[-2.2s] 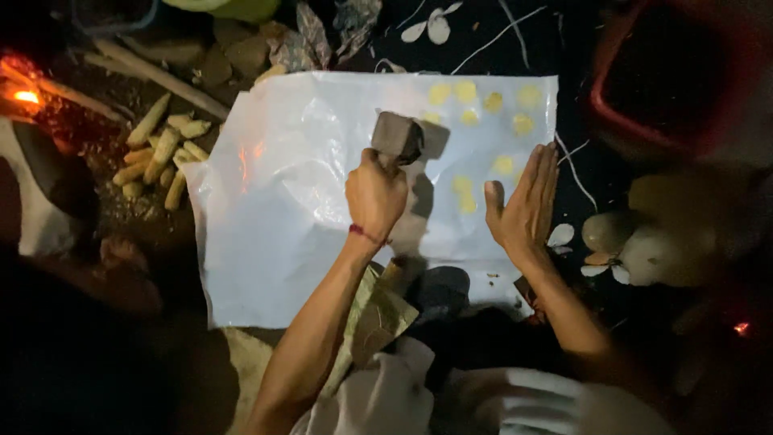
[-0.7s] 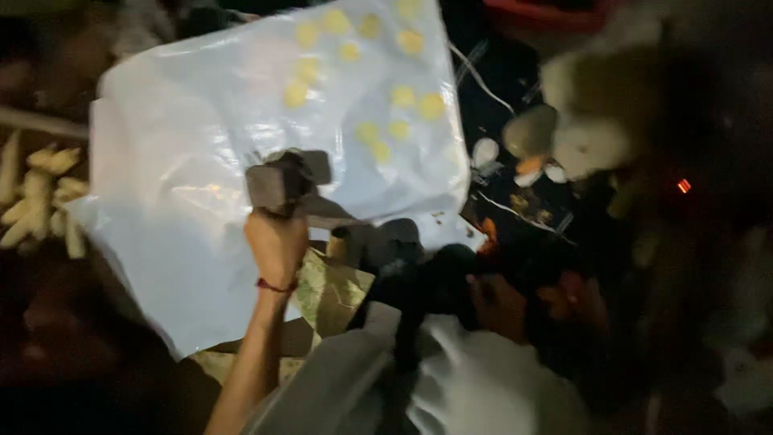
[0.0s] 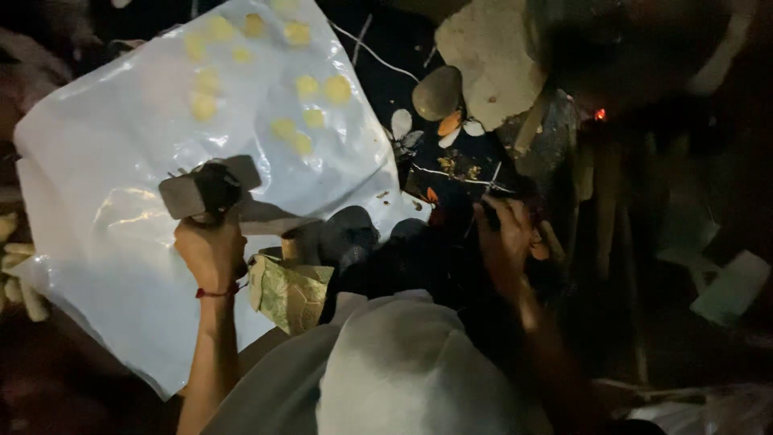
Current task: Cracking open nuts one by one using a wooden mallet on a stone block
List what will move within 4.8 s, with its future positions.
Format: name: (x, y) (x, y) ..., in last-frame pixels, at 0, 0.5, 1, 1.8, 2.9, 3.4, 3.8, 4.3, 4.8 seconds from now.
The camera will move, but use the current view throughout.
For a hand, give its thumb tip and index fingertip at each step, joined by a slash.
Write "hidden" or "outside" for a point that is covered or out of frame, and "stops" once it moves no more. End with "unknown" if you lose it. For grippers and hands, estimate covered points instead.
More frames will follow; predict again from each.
smooth round grey stone: (437, 93) (437, 93) (437, 93) (446, 95) (476, 160) (461, 156) (458, 157) (451, 158) (443, 169)
left hand: (231, 211)/(226, 222) (243, 220)/(204, 227) (365, 181)/(358, 205) (444, 117)/(438, 84) (492, 178)/(494, 145) (489, 169)/(473, 129) (480, 173)/(465, 140) (481, 169)/(464, 136) (466, 179)/(451, 150)
right hand: (479, 206)/(484, 198) (483, 196)/(486, 194) (490, 162)/(491, 161) (480, 170)/(484, 165) (493, 194)/(493, 193) (494, 191)/(497, 175) (487, 188)/(487, 188) (488, 183)/(488, 168) (493, 182)/(491, 166)

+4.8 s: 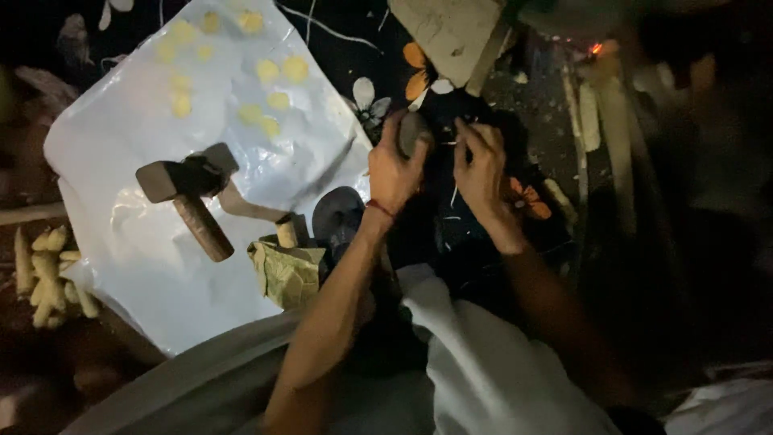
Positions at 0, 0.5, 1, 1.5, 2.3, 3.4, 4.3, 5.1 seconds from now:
smooth round grey stone: (412, 133) (407, 134) (435, 121) (385, 149) (394, 140) (427, 126) (374, 162) (375, 156)
left hand: (425, 135)/(406, 107) (423, 138)/(403, 109) (453, 133)/(438, 92) (391, 148)/(375, 126) (411, 141)/(391, 110) (438, 137)/(433, 101) (374, 157)/(357, 138) (380, 152)/(356, 131)
right hand: (463, 137)/(455, 119) (449, 133)/(447, 113) (465, 144)/(459, 128) (483, 148)/(481, 139) (437, 135)/(440, 117) (447, 145)/(441, 133) (507, 143)/(497, 133) (422, 132)/(421, 122)

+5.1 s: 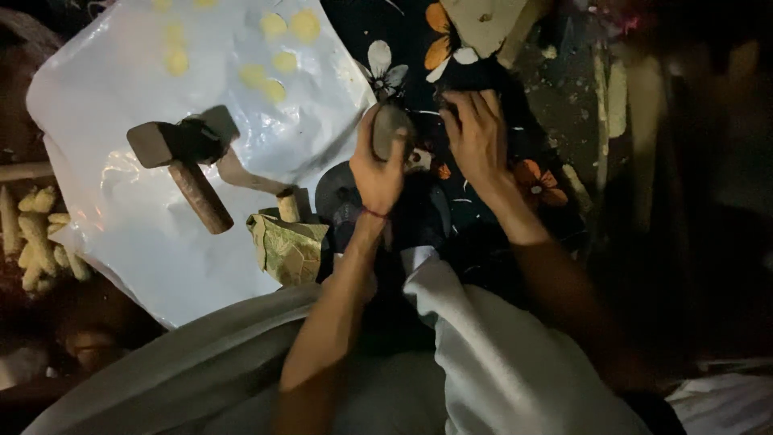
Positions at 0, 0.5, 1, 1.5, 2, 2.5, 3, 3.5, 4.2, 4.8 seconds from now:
smooth round grey stone: (391, 130) (448, 99) (431, 101) (406, 94) (429, 97) (398, 120) (402, 115) (440, 106) (418, 99) (387, 130)
left hand: (399, 126)/(373, 101) (462, 117)/(455, 72) (441, 101)/(429, 72) (417, 97)/(405, 71) (447, 105)/(431, 66) (409, 112)/(389, 86) (417, 113)/(393, 82) (456, 117)/(444, 76) (429, 97)/(417, 71) (388, 128)/(376, 104)
right hand: (444, 107)/(445, 95) (472, 127)/(471, 96) (466, 114)/(459, 107) (478, 115)/(472, 105) (465, 115)/(462, 109) (450, 107)/(447, 104) (446, 109)/(449, 106) (465, 116)/(459, 107) (457, 119)/(462, 109) (464, 101)/(460, 91)

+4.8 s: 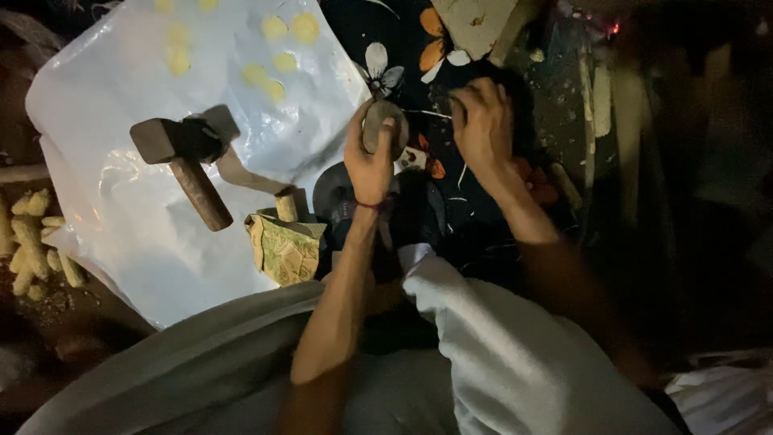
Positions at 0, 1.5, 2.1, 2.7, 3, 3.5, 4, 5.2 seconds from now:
smooth round grey stone: (384, 128) (413, 106) (445, 87) (411, 98) (411, 120) (440, 111) (452, 105) (388, 148)
left hand: (386, 125)/(374, 103) (428, 113)/(411, 80) (458, 96)/(453, 51) (430, 97)/(409, 71) (423, 116)/(404, 93) (455, 116)/(439, 85) (449, 109)/(449, 98) (343, 157)/(346, 144)
right hand: (457, 101)/(453, 92) (470, 114)/(469, 102) (464, 131)/(462, 130) (461, 122)/(463, 111) (457, 114)/(454, 108) (472, 124)/(465, 109) (471, 129)/(473, 119) (485, 123)/(479, 116)

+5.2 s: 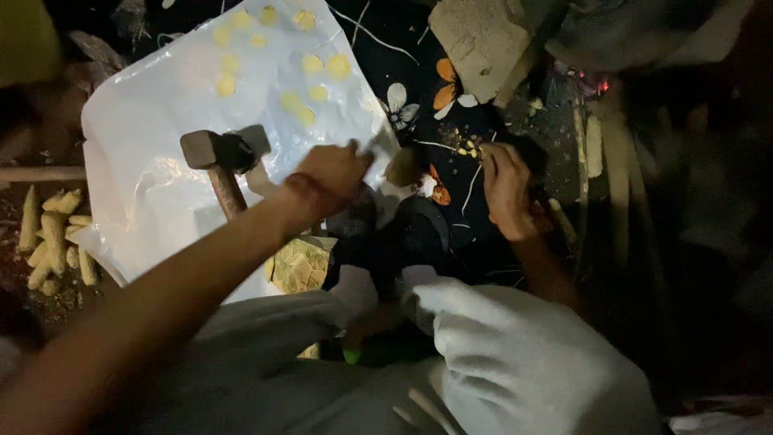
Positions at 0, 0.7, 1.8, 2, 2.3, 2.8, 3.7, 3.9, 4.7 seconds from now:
hammer with square head and wooden handle: (215, 170) (215, 170) (215, 170) (226, 169) (225, 168) (226, 171) (228, 63) (206, 70) (238, 65)
small yellow nut kernel: hidden (470, 148) (300, 92) (266, 80) (246, 63) (245, 65) hidden hidden hidden
left hand: (360, 174)/(363, 163) (325, 242)/(314, 225) (226, 170)/(184, 161) (245, 175)/(235, 189) (247, 167)/(250, 184) (242, 174)/(241, 185) (252, 82)/(241, 83) (239, 83)/(234, 91) (258, 89)/(248, 90)
right hand: (487, 155)/(482, 149) (469, 149)/(470, 143) (334, 112)/(339, 113) (257, 84)/(253, 80) (235, 62)/(235, 57) (238, 65)/(231, 52) (300, 84)/(305, 50) (305, 89)/(307, 43) (299, 91)/(306, 45)

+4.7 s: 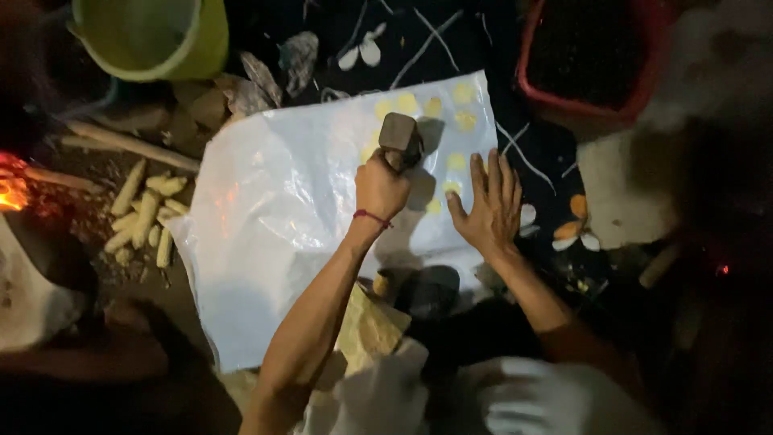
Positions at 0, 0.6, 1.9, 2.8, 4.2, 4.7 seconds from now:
hammer with square head and wooden handle: (395, 145) (393, 136) (334, 207) (341, 223) (361, 156) (393, 142)
left hand: (405, 172)/(393, 167) (408, 164)/(395, 156) (356, 226)/(349, 224) (361, 235)/(347, 229) (379, 178)/(366, 184) (404, 170)/(393, 160)
right hand: (447, 191)/(473, 157) (446, 193)/(474, 157) (457, 193)/(488, 158) (567, 282)/(565, 279) (476, 151)/(477, 148) (479, 172)/(486, 158)

